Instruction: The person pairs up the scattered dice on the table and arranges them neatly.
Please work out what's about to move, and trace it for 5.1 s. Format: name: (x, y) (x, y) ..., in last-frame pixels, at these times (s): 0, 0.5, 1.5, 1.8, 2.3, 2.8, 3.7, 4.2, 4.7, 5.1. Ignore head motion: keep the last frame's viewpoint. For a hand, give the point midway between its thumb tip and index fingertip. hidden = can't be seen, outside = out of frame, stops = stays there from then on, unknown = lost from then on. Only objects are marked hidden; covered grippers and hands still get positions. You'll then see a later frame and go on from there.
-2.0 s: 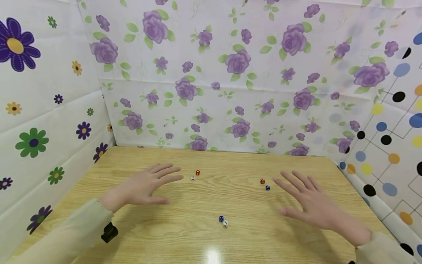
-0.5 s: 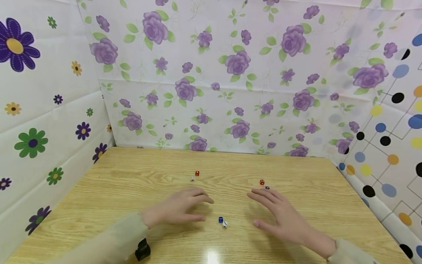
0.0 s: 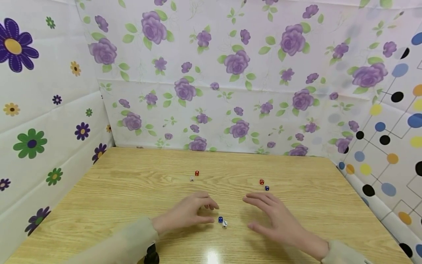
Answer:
white die: (225, 224) (225, 224) (225, 224) (225, 224) (225, 224) (225, 222) (217, 202) (211, 200) stops
left hand: (214, 212) (218, 216) (217, 219) (217, 219) (218, 221) (223, 221) (216, 202) (209, 200) (210, 200) (214, 209)
right hand: (242, 208) (237, 213) (232, 217) stops

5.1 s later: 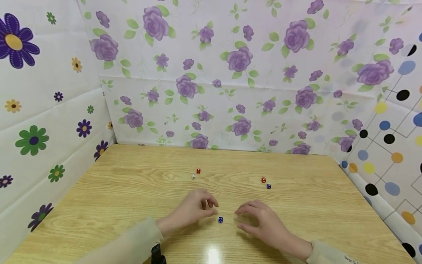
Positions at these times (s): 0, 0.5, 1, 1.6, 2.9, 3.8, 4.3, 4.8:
blue die: (220, 220) (221, 219) (224, 221) (227, 223) stops
left hand: (215, 207) (218, 218) (221, 220) stops
right hand: (234, 217) (234, 217) (233, 218) (231, 221) (226, 225) (233, 213) (256, 187) (267, 183)

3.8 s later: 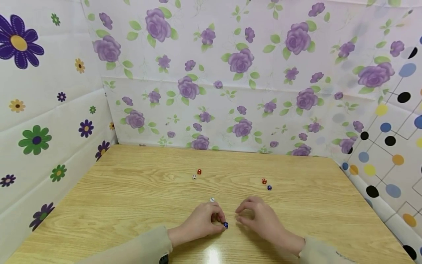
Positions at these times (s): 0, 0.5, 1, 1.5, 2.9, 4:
blue die: (270, 188) (270, 188) (270, 188) (269, 187) (246, 214) (235, 223)
right hand: (234, 214) (257, 188) (267, 184) (266, 186) (242, 213) (233, 222)

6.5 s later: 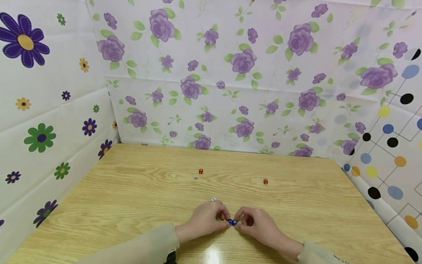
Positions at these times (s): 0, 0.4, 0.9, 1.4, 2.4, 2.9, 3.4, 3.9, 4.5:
left hand: (226, 220) (226, 220) (226, 220) (226, 220) (212, 197) (210, 199) (211, 199) (212, 200) (217, 203)

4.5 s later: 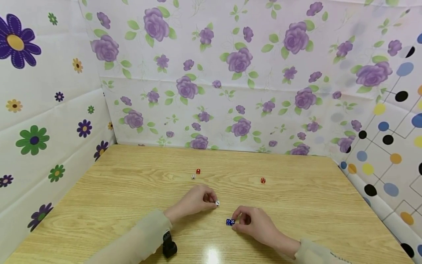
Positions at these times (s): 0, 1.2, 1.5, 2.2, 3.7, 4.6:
white die: (218, 203) (228, 208) (229, 209) (230, 209) stops
left hand: (215, 203) (224, 207) (225, 209) (226, 208) stops
right hand: (230, 221) (230, 221) (230, 221) (231, 218) (231, 211) (231, 211)

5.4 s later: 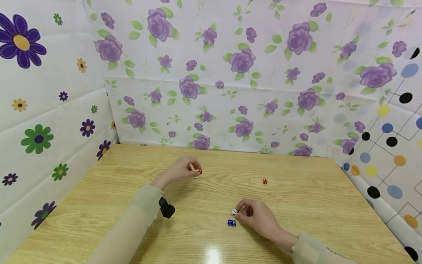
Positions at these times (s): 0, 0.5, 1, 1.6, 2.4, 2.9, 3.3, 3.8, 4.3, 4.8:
white die: (195, 177) (195, 176) (195, 176) (196, 178) (207, 191) (216, 200) (222, 205) (224, 208) (227, 210) (229, 211)
left hand: (198, 171) (193, 175) (193, 176) (194, 178) (205, 191) (213, 200) (219, 204) (221, 207) (224, 209) (225, 210)

